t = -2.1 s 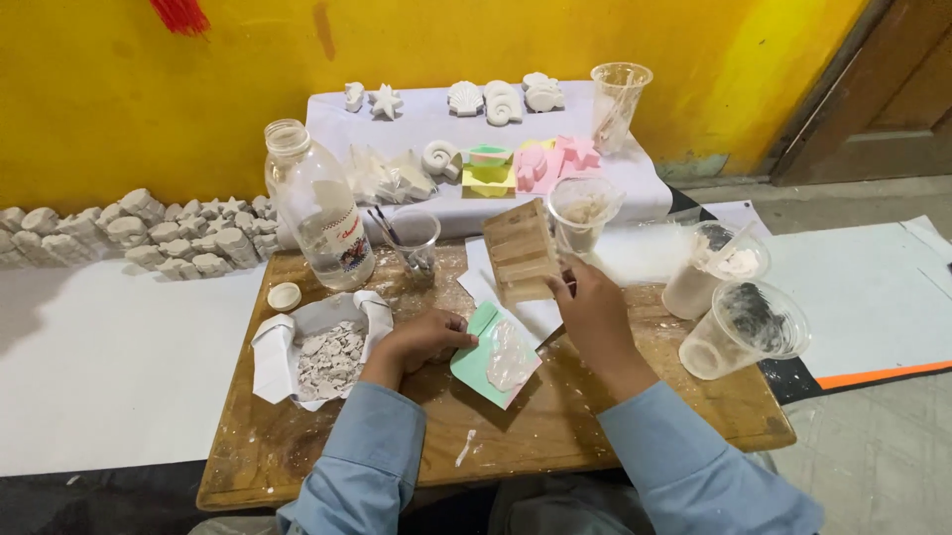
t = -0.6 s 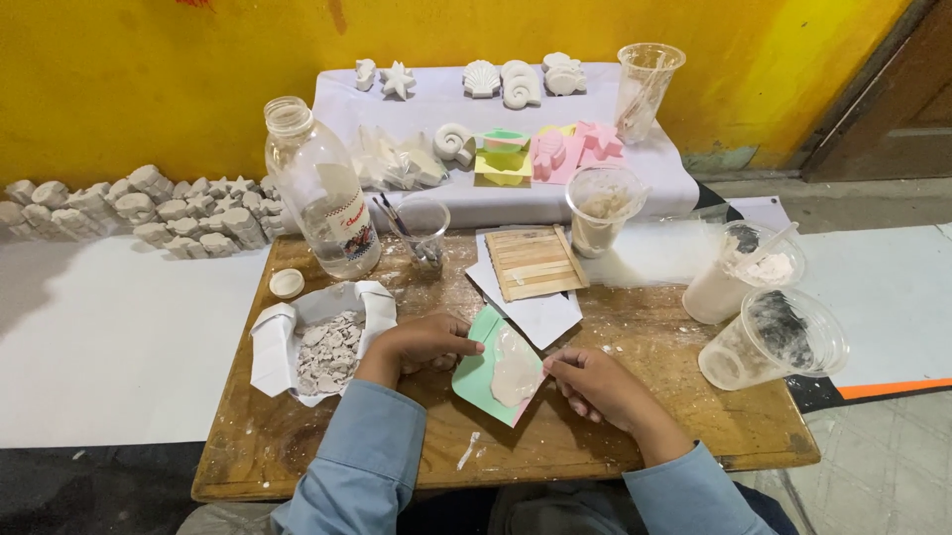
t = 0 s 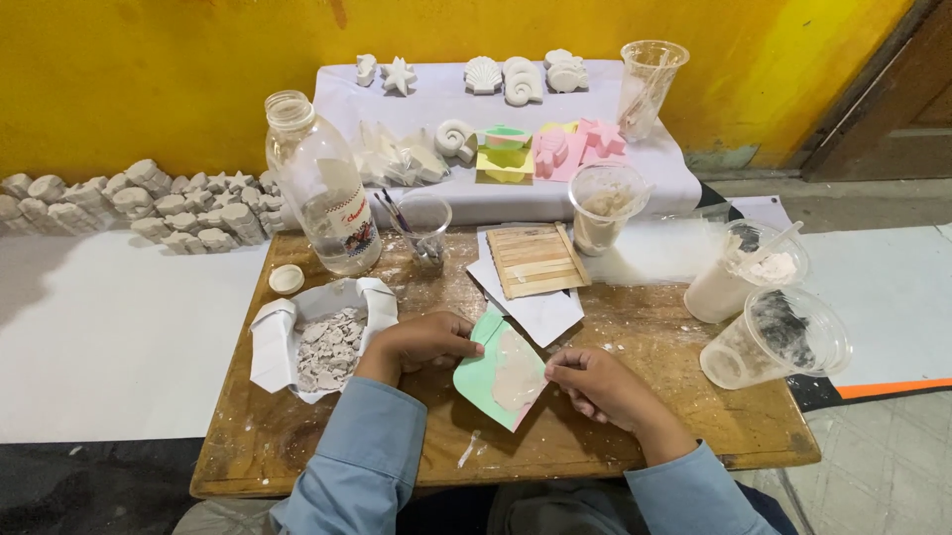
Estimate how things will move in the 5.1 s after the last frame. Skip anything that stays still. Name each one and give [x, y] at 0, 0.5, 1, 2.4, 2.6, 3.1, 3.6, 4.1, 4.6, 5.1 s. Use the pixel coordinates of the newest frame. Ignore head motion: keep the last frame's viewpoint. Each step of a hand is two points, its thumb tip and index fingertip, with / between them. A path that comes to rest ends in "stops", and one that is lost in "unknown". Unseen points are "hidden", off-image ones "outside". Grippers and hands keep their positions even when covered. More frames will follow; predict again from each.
square wooden popsicle-stick board: [535, 259] [535, 259] [535, 259] [521, 259] [512, 252] [479, 425] [542, 396] [661, 328] [626, 355] [613, 349]
left hand: [475, 352]/[476, 356] [476, 355]/[474, 357] [476, 355]/[473, 361] [471, 354]/[467, 358] [473, 352]/[469, 355] [474, 334]/[464, 348] [472, 337]/[466, 349] [475, 338]/[468, 348] [471, 319]/[470, 331] [461, 292]/[468, 295]
right hand: [554, 372]/[548, 377] [557, 370]/[553, 375] [556, 371]/[551, 375] [558, 276]/[580, 260] [551, 267]/[567, 247] [560, 377]/[565, 372] [630, 405]/[643, 397] [729, 413]/[735, 399] [685, 443]/[686, 424] [668, 425]/[665, 408]

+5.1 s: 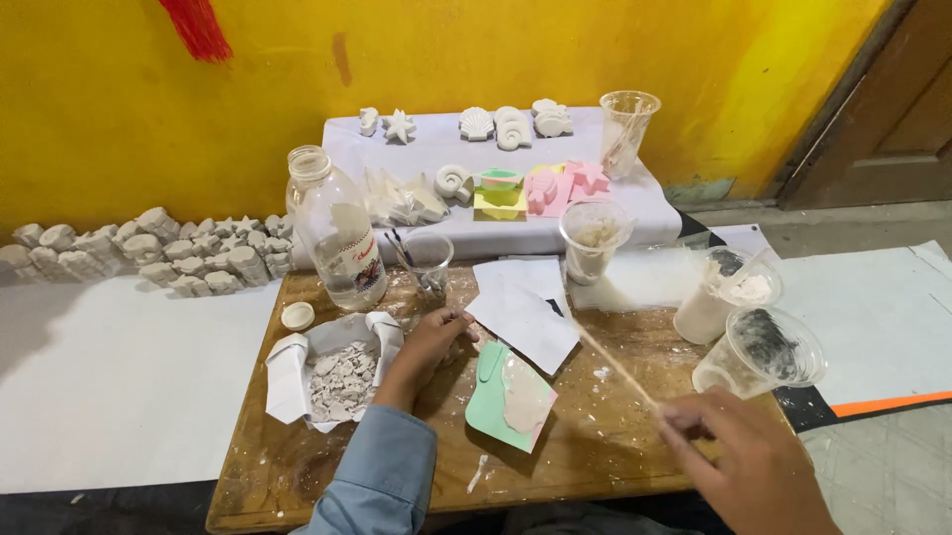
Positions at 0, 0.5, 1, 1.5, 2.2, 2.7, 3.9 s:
square wooden popsicle-stick board: [613, 364] [550, 440] [551, 485] [548, 475] [567, 451] [575, 379] hidden
right hand: [668, 437]/[664, 421] [626, 441]/[624, 432] [631, 465]/[631, 455] [623, 465]/[617, 451] [656, 430]/[636, 417] [623, 448]/[614, 434] [621, 443]/[603, 426]

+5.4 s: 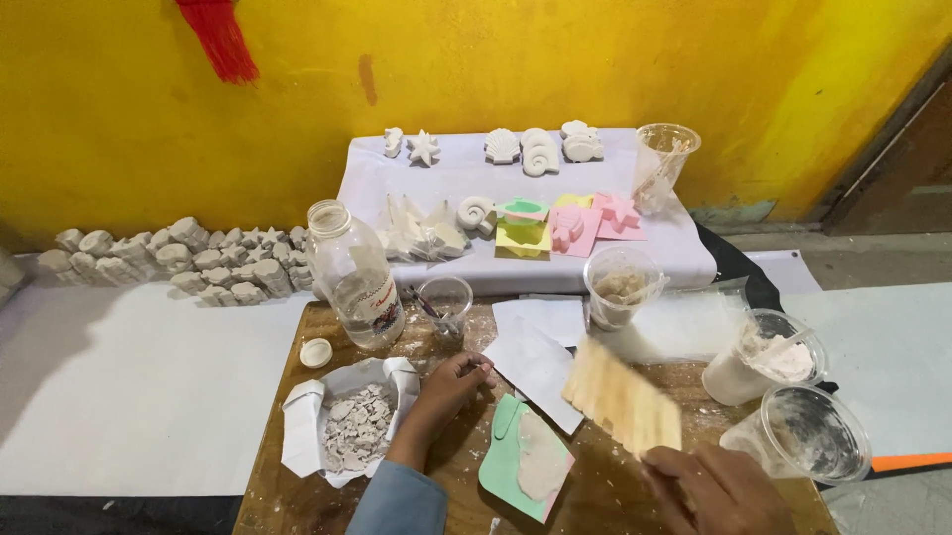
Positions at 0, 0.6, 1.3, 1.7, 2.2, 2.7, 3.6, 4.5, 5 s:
square wooden popsicle-stick board: [622, 401] [555, 513] [586, 438] [555, 419] [551, 395] [610, 409] [640, 409] [595, 469] [569, 485]
left hand: [487, 373]/[492, 368] [486, 372]/[492, 369] [489, 368]/[497, 366] [500, 400]/[500, 392] [494, 385]/[493, 383] [489, 371]/[504, 367] stops
right hand: [646, 488]/[645, 488] [632, 501]/[626, 488] [645, 440]/[645, 417] [599, 398]/[601, 376] [602, 419]/[601, 429] [658, 456]/[672, 461] [668, 494]/[675, 505] [632, 503]/[652, 505] [618, 491]/[646, 489]

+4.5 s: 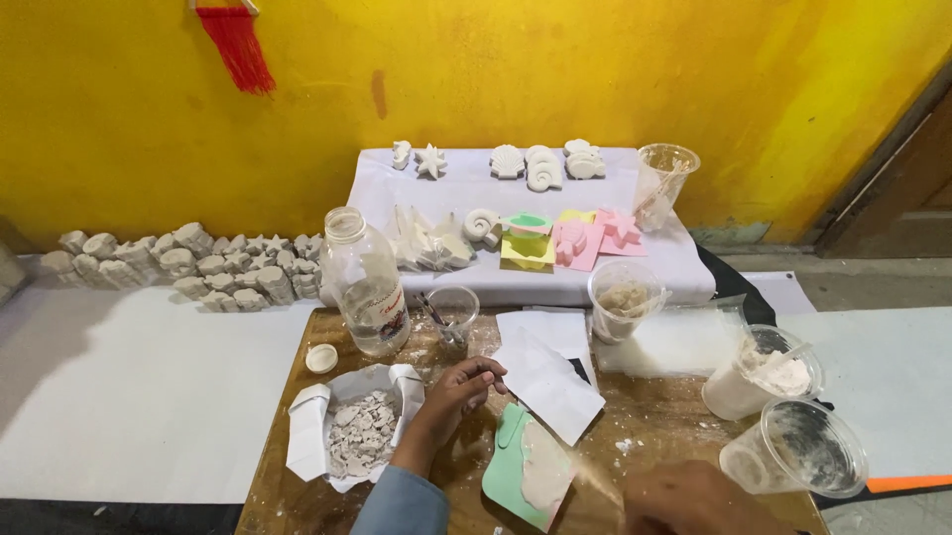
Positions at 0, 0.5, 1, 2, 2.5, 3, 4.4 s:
square wooden popsicle-stick board: [595, 476] [570, 490] [560, 382] [552, 429] [549, 442] [545, 457] [570, 378]
green and pink mold filled with plaster: [530, 467] [530, 467] [530, 467] [519, 428] [530, 430] [527, 430] [528, 441]
left hand: [490, 376]/[501, 368] [492, 376]/[502, 370] [504, 390]/[507, 382] [521, 386]/[522, 388] [519, 387]/[508, 403] [519, 386]/[503, 410] [521, 390]/[504, 413]
right hand: [631, 510]/[651, 512] [618, 497]/[645, 495] [599, 466]/[620, 464] [582, 460]/[608, 455] [599, 454]/[597, 449] [594, 461]/[607, 458] [608, 445]/[626, 441]

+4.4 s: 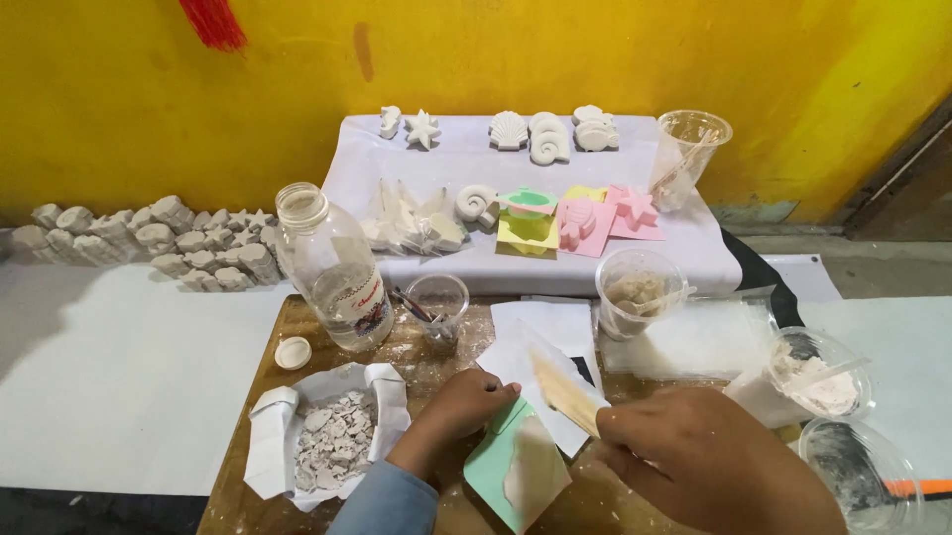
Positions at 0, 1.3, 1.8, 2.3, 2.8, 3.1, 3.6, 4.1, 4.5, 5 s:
square wooden popsicle-stick board: [567, 394] [588, 520] [574, 442] [607, 395] [590, 439] [579, 532] [563, 504] [574, 402] [557, 468] [565, 407]
right hand: [611, 478]/[632, 473] [656, 515]/[678, 506] [649, 507]/[664, 506] [638, 487]/[637, 474] [630, 500]/[659, 502] [644, 524]/[660, 522] [628, 516]/[650, 511] [630, 492]/[639, 485] [613, 493]/[634, 486] [617, 497]/[631, 490]

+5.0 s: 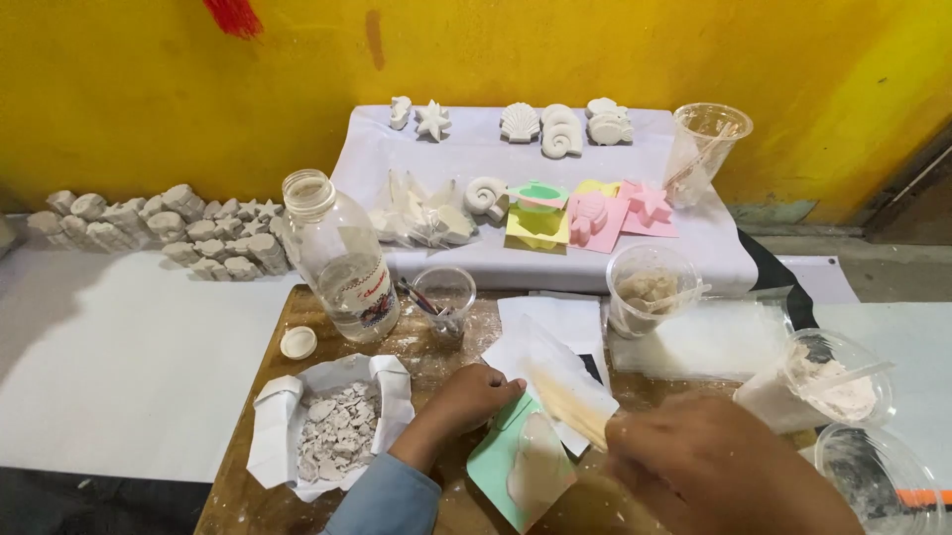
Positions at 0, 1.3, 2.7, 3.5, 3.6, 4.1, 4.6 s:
square wooden popsicle-stick board: [570, 401] hidden [556, 515] [549, 520] [550, 509] [560, 419] [545, 380]
left hand: [518, 385]/[494, 413] [519, 383]/[494, 412] [517, 385]/[493, 414] [517, 383]/[490, 410] [517, 381]/[493, 408] [518, 380]/[491, 407] [516, 391]/[515, 407]
right hand: [621, 493]/[635, 486] [634, 510]/[647, 501] [630, 509]/[623, 498] [619, 515]/[630, 507] [630, 512]/[624, 504] [613, 492]/[631, 487] [579, 387]/[589, 383]

